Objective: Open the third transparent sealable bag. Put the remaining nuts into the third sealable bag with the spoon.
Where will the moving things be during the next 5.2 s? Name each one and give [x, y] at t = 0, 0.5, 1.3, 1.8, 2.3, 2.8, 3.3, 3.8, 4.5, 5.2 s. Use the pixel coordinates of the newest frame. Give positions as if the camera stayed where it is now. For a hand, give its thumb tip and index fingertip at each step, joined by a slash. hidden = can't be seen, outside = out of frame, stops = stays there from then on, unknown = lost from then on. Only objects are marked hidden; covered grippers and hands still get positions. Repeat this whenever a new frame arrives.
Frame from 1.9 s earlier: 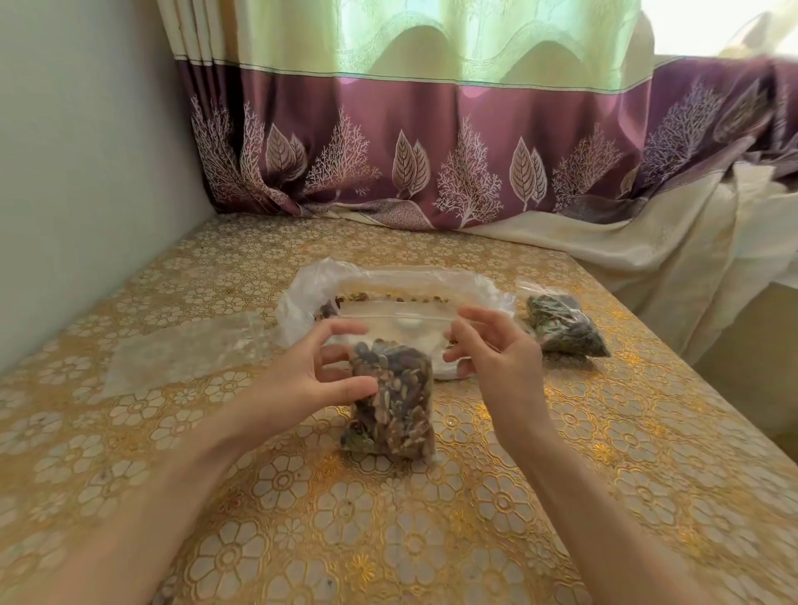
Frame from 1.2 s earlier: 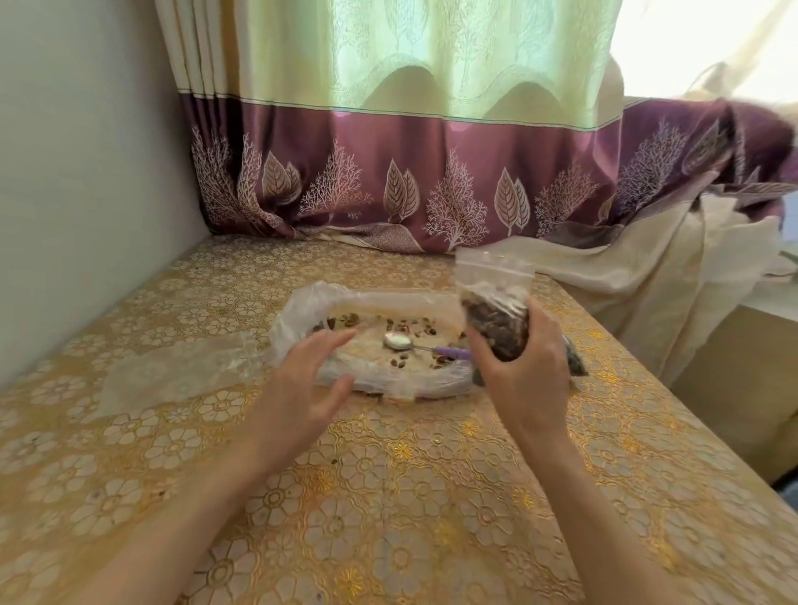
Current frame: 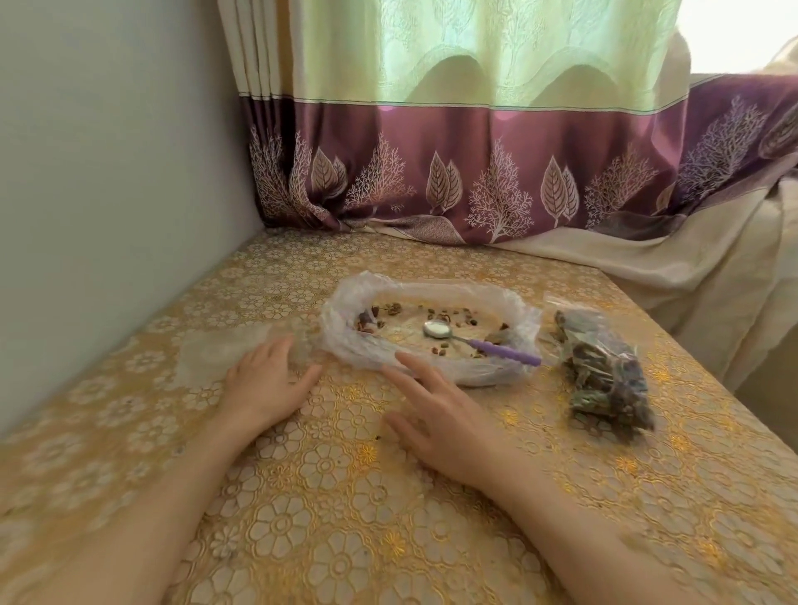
transparent zip bag: [237, 353] [290, 315] [382, 361] [381, 364] [381, 359] [396, 354] [395, 380] [403, 374] [389, 369] [382, 386]
left hand: [322, 361]/[294, 325] [276, 300]/[282, 296] [428, 420]/[403, 395] [410, 412]/[405, 417] [405, 379]/[401, 404] [383, 371]/[370, 391] [407, 435]/[395, 322] [397, 398]/[394, 346] [356, 371]/[360, 349] [417, 411]/[406, 354]
right hand: [383, 410]/[379, 361] [380, 419]/[371, 385] [405, 385]/[417, 398] [400, 395]/[406, 411] [405, 380]/[402, 396] [445, 368]/[445, 362] [435, 365]/[421, 351] [440, 365]/[439, 363] [449, 370]/[443, 344] [403, 398]/[400, 371]

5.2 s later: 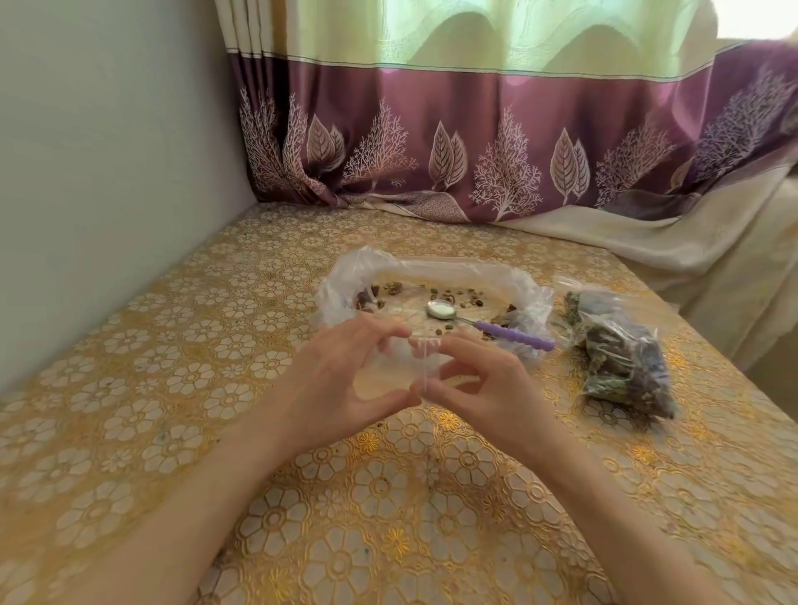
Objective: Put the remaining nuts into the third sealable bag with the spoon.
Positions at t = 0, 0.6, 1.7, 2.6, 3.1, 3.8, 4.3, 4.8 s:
transparent zip bag: [389, 369] [310, 333] [286, 316] [294, 318] [278, 323] [279, 316] [282, 317] [285, 318]
metal spoon with purple handle: [489, 328] [489, 329] [420, 277] [437, 275] [373, 251] [463, 274] [419, 294] [408, 300]
left hand: [425, 397]/[413, 334] [371, 333]/[335, 293] [333, 311]/[302, 283] [343, 311]/[306, 281] [310, 294]/[286, 267] [304, 289]/[282, 270] [304, 286]/[280, 267] [311, 292]/[289, 271]
right hand: [409, 382]/[406, 353] [520, 336]/[533, 336] [446, 265]/[424, 278] [480, 272]/[468, 274] [418, 225]/[401, 239] [497, 246]/[483, 264] [450, 273]/[438, 288] [440, 293]/[425, 302]

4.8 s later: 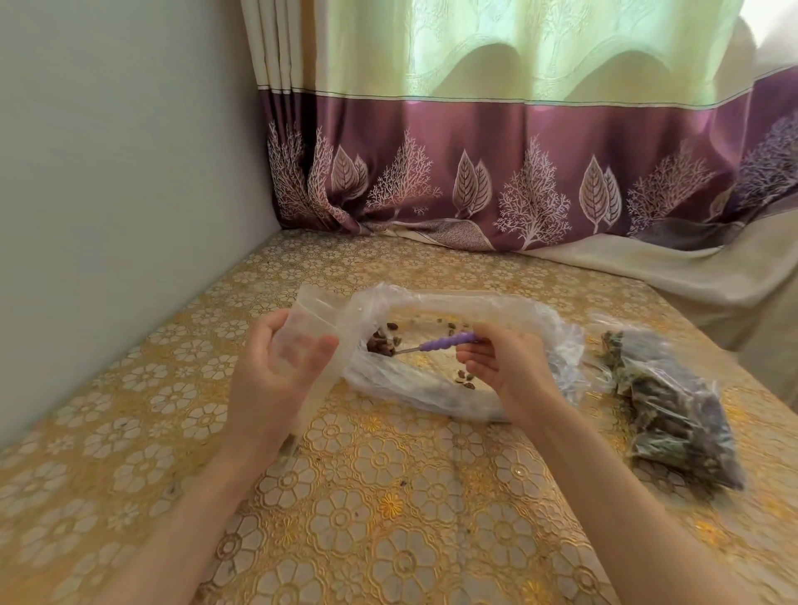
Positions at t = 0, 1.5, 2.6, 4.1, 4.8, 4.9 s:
metal spoon with purple handle: [435, 344] [448, 270] [418, 338] [411, 284] [480, 291] [492, 298]
right hand: [469, 335]/[454, 347] [506, 250]/[486, 264] [433, 331]/[415, 342] [462, 268]/[442, 268] [531, 265]/[513, 281] [541, 267]/[519, 287]

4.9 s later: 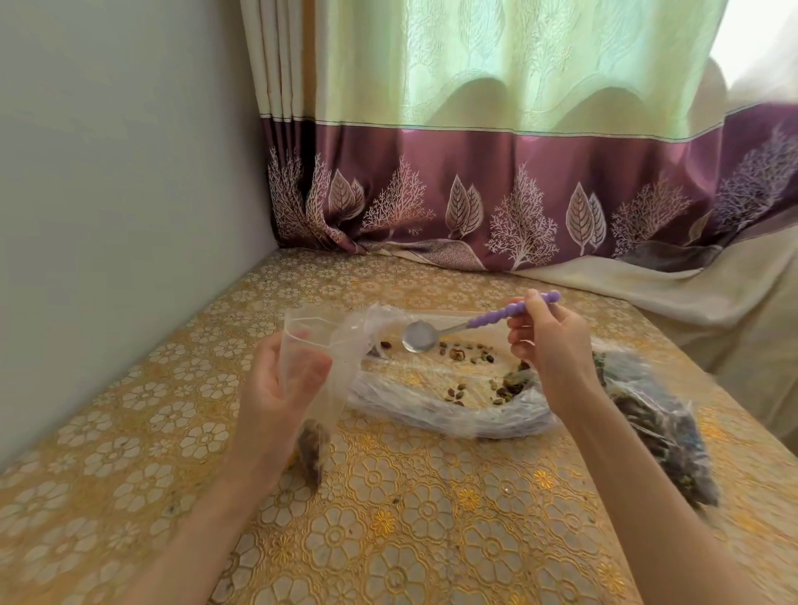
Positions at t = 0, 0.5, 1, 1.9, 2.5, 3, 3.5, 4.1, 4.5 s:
transparent zip bag: [314, 388] [315, 393] [313, 396] [316, 394] [322, 396] [307, 400] [299, 392] [295, 386] [291, 386]
metal spoon with purple handle: [481, 321] [517, 348] [508, 381] [466, 372] [454, 287] [378, 290] [459, 293] [467, 357] [427, 365]
left hand: [328, 361]/[317, 328] [331, 362]/[320, 328] [329, 361]/[316, 328] [329, 365]/[318, 331] [338, 369]/[321, 337] [327, 361]/[317, 332] [318, 358]/[303, 328] [312, 352]/[296, 323] [308, 350]/[297, 325]
right hand: [527, 292]/[506, 312] [556, 314]/[535, 334] [539, 343]/[522, 370] [505, 358]/[488, 372] [509, 256]/[489, 281] [415, 242]/[401, 283] [508, 270]/[487, 288] [501, 330]/[481, 351] [456, 337]/[437, 360]

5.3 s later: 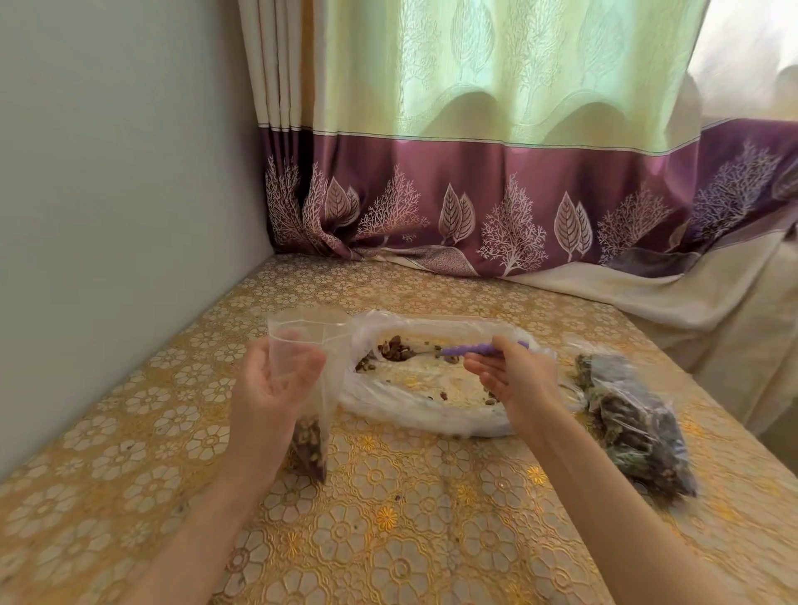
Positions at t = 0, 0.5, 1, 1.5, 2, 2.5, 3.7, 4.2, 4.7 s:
transparent zip bag: [308, 390] [309, 396] [307, 395] [308, 395] [308, 393] [308, 393] [312, 393] [315, 399] [324, 398]
metal spoon with purple handle: [453, 352] [407, 291] [402, 294] [465, 351] [420, 350] [411, 354] [424, 293] [426, 292] [513, 319]
left hand: [323, 357]/[307, 333] [328, 360]/[311, 334] [325, 356]/[309, 333] [325, 361]/[311, 339] [329, 360]/[314, 340] [327, 361]/[310, 333] [331, 363]/[312, 337] [336, 366]/[318, 334] [346, 374]/[329, 340]
right hand: [490, 347]/[472, 351] [455, 264]/[434, 289] [449, 269]/[431, 294] [492, 316]/[477, 343] [443, 320]/[428, 341] [437, 337]/[419, 351] [471, 264]/[453, 286] [473, 270]/[456, 286] [532, 279]/[517, 300]

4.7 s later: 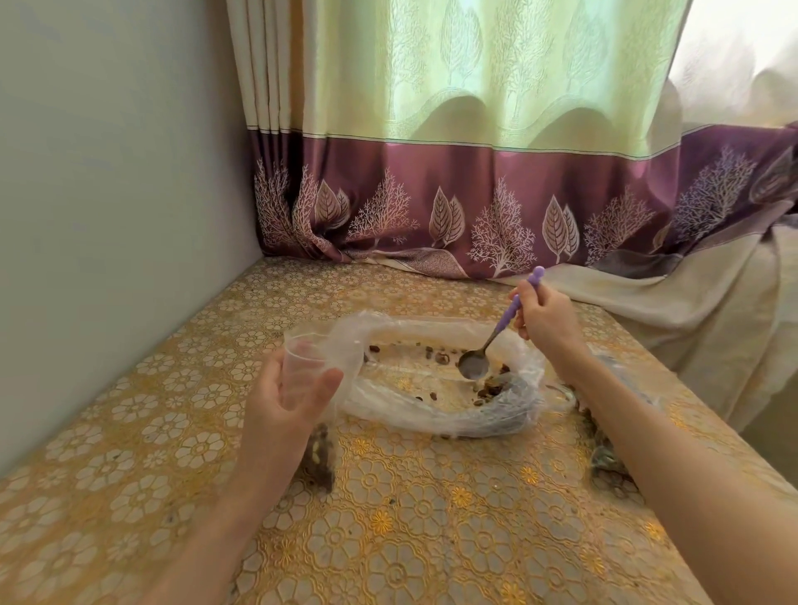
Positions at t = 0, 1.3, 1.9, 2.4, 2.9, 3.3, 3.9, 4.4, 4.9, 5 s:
metal spoon with purple handle: [504, 322] [510, 346] [464, 290] [378, 277] [481, 287] [531, 338] [490, 339] [486, 338] [449, 340] [440, 342]
left hand: [340, 380]/[322, 345] [351, 382]/[336, 347] [355, 384]/[337, 348] [353, 389]/[332, 345] [347, 388]/[330, 345] [349, 386]/[330, 344] stops
right hand: [522, 282]/[507, 302] [510, 315]/[507, 345] [482, 263]/[475, 279] [384, 214]/[388, 254] [509, 249]/[491, 281] [553, 299]/[542, 325] [519, 316]/[495, 339] [513, 318]/[490, 337] [473, 331]/[456, 340] [464, 337]/[448, 340]

